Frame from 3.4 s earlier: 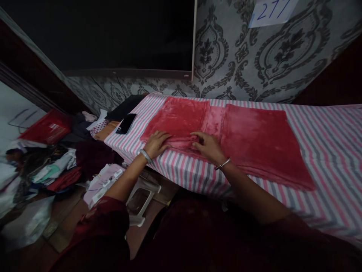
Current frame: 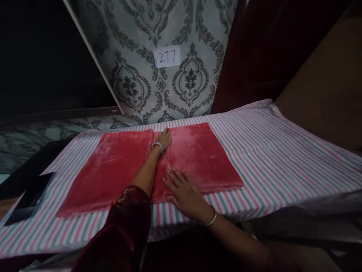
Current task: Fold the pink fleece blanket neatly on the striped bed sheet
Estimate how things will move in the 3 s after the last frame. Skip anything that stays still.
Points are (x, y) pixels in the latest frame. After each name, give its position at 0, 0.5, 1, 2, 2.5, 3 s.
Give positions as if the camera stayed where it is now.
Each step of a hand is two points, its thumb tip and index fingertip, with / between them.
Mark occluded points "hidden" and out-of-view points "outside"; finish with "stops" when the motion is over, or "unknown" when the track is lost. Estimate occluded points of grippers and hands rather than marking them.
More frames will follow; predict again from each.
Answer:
left hand: (170, 137)/(170, 131) (178, 138)/(175, 130) (184, 152)/(179, 141) (183, 132)/(178, 126) (180, 133)/(170, 129) (202, 173)/(191, 156)
right hand: (167, 195)/(163, 178) (179, 189)/(171, 174) (198, 176)/(191, 163) (199, 126)/(198, 120) (195, 131)/(196, 127) (199, 158)/(197, 146)

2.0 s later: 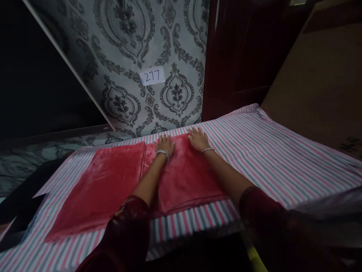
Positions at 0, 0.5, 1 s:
left hand: (174, 144)/(169, 138) (172, 145)/(162, 141) (193, 185)/(182, 168)
right hand: (189, 138)/(188, 132) (186, 142)/(187, 138) (190, 169)/(188, 157)

